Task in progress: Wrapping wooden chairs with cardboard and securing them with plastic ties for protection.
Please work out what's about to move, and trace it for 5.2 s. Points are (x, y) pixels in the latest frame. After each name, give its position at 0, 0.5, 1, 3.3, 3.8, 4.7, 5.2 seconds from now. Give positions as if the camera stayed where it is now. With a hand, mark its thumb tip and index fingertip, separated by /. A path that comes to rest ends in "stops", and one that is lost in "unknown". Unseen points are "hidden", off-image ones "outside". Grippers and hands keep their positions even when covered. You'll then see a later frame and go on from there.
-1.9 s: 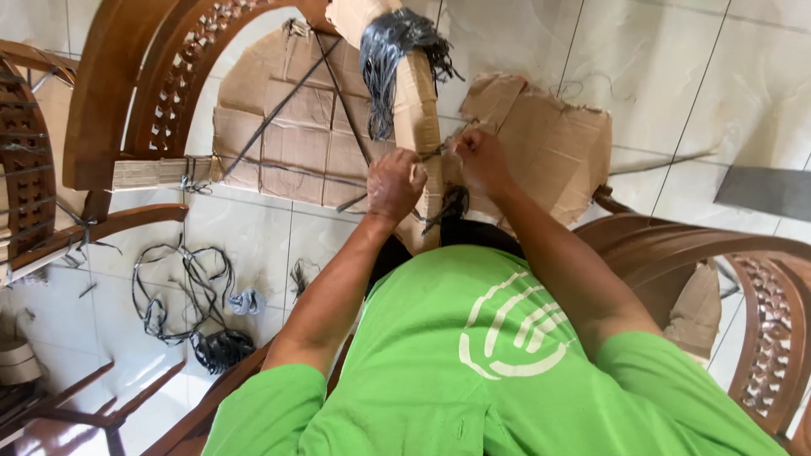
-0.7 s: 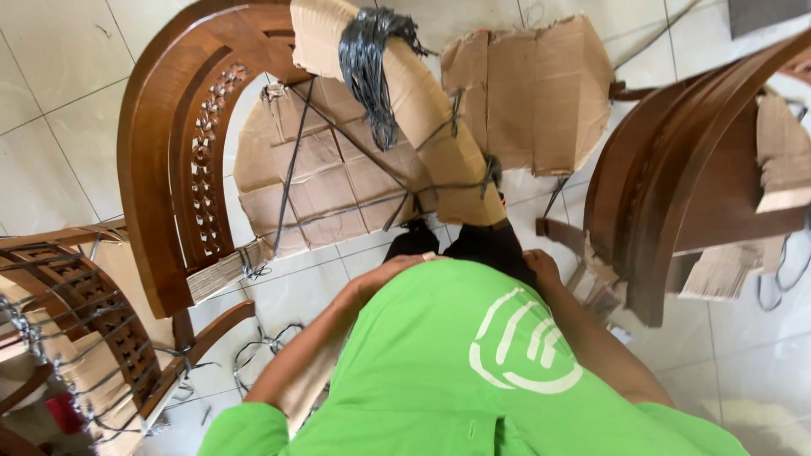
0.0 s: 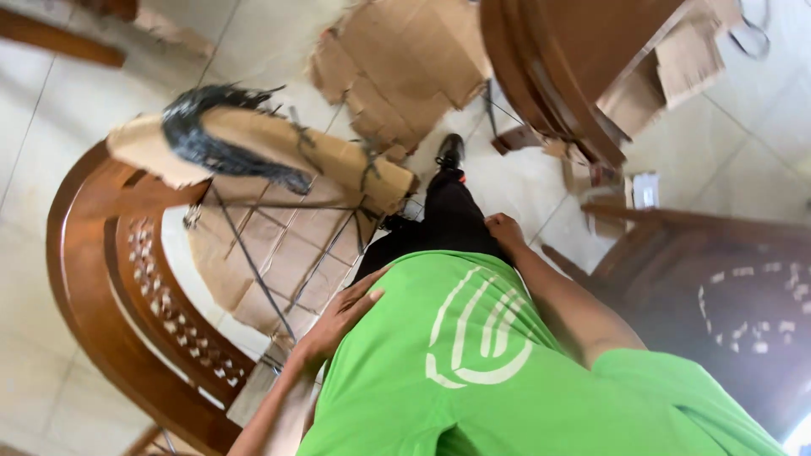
long folded cardboard sheet: (687, 57) (687, 57) (687, 57) (693, 62) outside outside (441, 37)
short creased cardboard sheet: hidden hidden hidden hidden (661, 70) (627, 121) (525, 274)
left hand: (383, 292)/(391, 265) (397, 277)/(387, 272) (438, 252)/(442, 245) unknown
right hand: (485, 220)/(487, 218) (490, 221)/(486, 225) (504, 240)/(500, 243) (638, 99)/(652, 110) (666, 154)/(665, 161) outside (662, 158)/(667, 167)

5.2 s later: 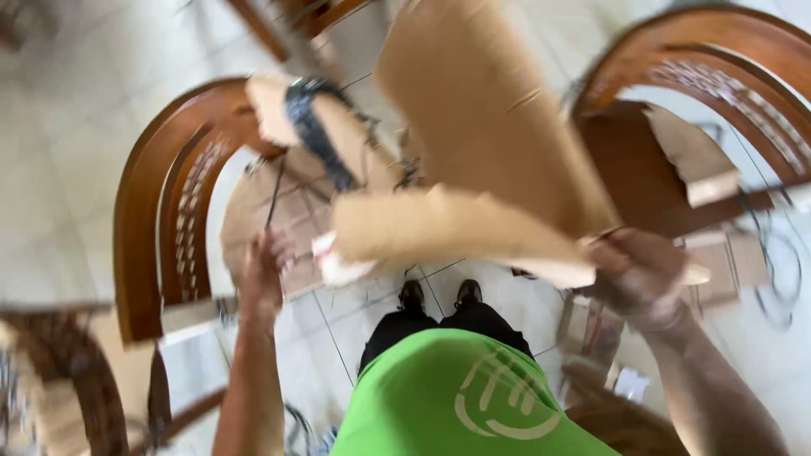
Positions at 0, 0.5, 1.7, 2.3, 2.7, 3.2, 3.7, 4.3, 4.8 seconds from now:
long folded cardboard sheet: (488, 114) (345, 307) (195, 410) (163, 335) (145, 312) (110, 244) (53, 275) (133, 265) (148, 251)
short creased cardboard sheet: (450, 231) (356, 380) (161, 144) (180, 99) (196, 111) (159, 142) stops
left hand: (267, 244)/(269, 232) (256, 318)/(248, 313) (118, 455)/outside (98, 376)/(102, 376) (85, 357)/(92, 365) (3, 390)/(12, 389) (21, 351)/(36, 344) (123, 341)/(153, 355) (167, 320)/(140, 308)
right hand: (591, 250)/(590, 254) (454, 290)/(439, 295) (263, 63)/(230, 45) (239, 42)/(227, 43) (259, 78)/(245, 69) (270, 118)/(274, 120) (253, 220)/(250, 215) (176, 300)/(181, 291) (245, 301)/(254, 293)

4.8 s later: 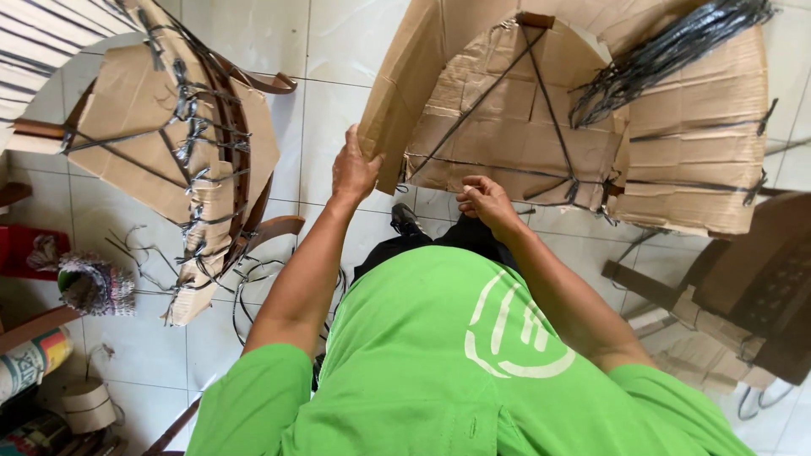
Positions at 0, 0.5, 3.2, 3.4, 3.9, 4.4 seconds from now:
long folded cardboard sheet: (412, 63) (403, 87) (434, 42) (435, 35) (437, 35) (434, 45)
short creased cardboard sheet: (621, 15) hidden outside outside outside outside
left hand: (384, 157)/(359, 124) (385, 148)/(358, 122) (389, 136)/(360, 125) stops
right hand: (466, 185)/(467, 178) (483, 201)/(483, 195) outside outside outside outside

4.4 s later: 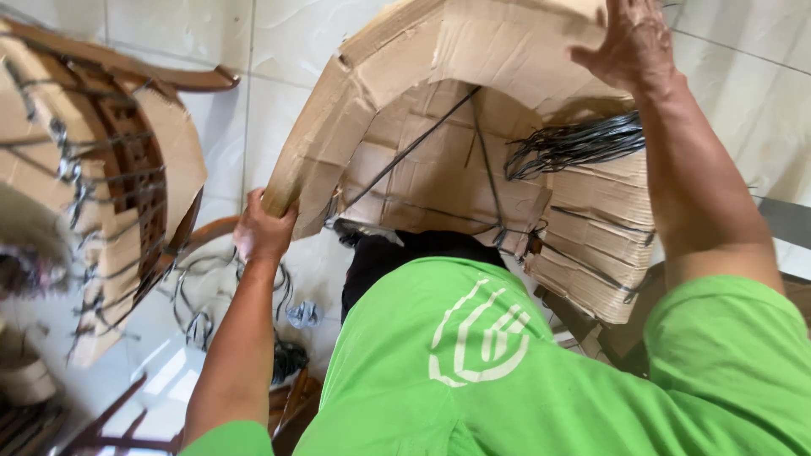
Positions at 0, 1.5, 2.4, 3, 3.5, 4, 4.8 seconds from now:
long folded cardboard sheet: (345, 108) (345, 94) (345, 94) (337, 94) (322, 127) stops
short creased cardboard sheet: (520, 41) (518, 62) stops
black plastic tie: hidden (739, 80) (675, 169) (740, 305) (421, 329) (366, 285) (343, 275)
left hand: (294, 201)/(265, 190) (291, 202)/(266, 191) (291, 202)/(269, 191) (285, 203)/(257, 181) (329, 286)/(322, 219) (308, 291)/(298, 298) (225, 215)/(232, 227)
right hand: (578, 37)/outside (765, 51)/(751, 69) (676, 171)/(659, 176) outside (519, 345)/(507, 335) (435, 275)/(456, 274) (391, 224)/(387, 223)

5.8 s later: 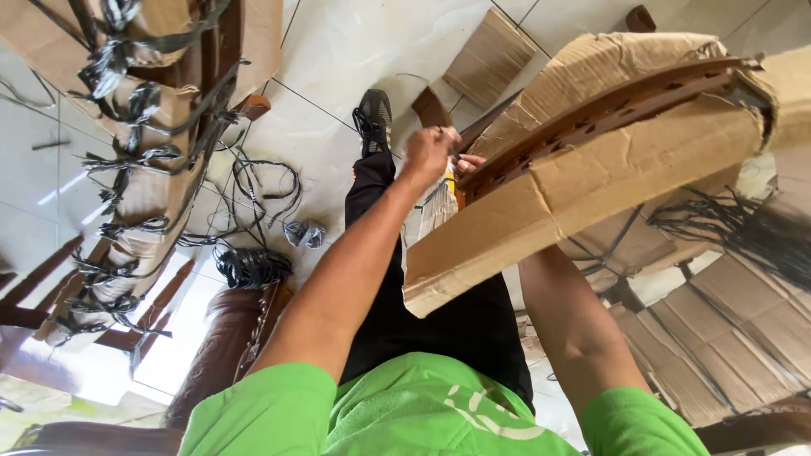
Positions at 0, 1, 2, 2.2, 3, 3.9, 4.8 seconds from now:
black plastic tie: (456, 155) (465, 249) (475, 318) (481, 322) (484, 319) (471, 284) (468, 289)
left hand: (451, 129)/(452, 144) (314, 237)/(337, 216) (453, 299)/(482, 276) (468, 300)/(475, 297) (482, 315)/(474, 315) (500, 269)/(477, 269) (456, 285)/(455, 278)
right hand: (485, 194)/(482, 198) (522, 316)/(515, 300) (479, 338)/(466, 344) (496, 346)/(484, 348) (495, 335)/(534, 307) (469, 297)/(469, 299) (472, 312)/(468, 302)

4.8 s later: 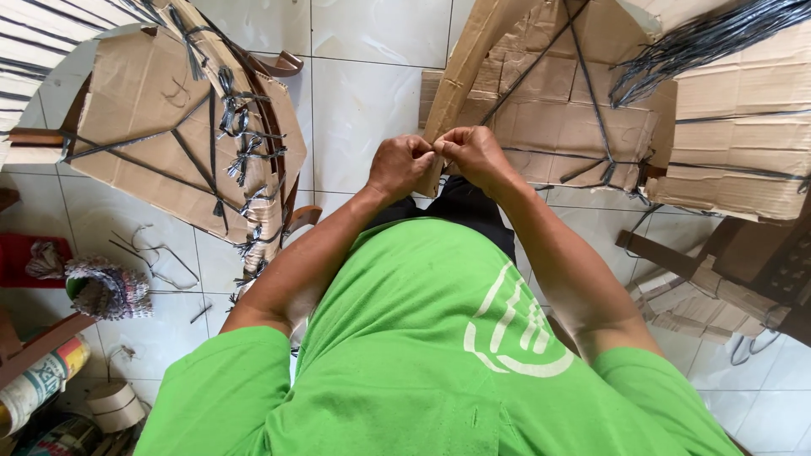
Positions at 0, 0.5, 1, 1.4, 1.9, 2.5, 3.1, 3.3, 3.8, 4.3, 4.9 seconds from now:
black plastic tie: (433, 148) (438, 146) (453, 152) (438, 142) (426, 137) (431, 139) (431, 143) (432, 141) (435, 144) (436, 145) (445, 142)
left hand: (432, 157)/(430, 155) (415, 159)/(409, 165) (442, 157)/(444, 148) (437, 150)/(440, 149) (438, 137)/(434, 134) (430, 155)/(424, 119) (428, 147)/(428, 144) (434, 155)/(428, 146) (430, 144)/(425, 148) (415, 150)/(412, 148) (426, 140)/(405, 120)
right hand: (435, 150)/(434, 150) (462, 154)/(463, 161) (499, 152)/(495, 162) (472, 109)/(454, 100) (437, 148)/(433, 144) (440, 146)/(434, 142) (437, 149)/(435, 151) (437, 147)/(433, 149) (437, 145)/(439, 147) (451, 132)/(458, 141) (512, 205)/(509, 212)

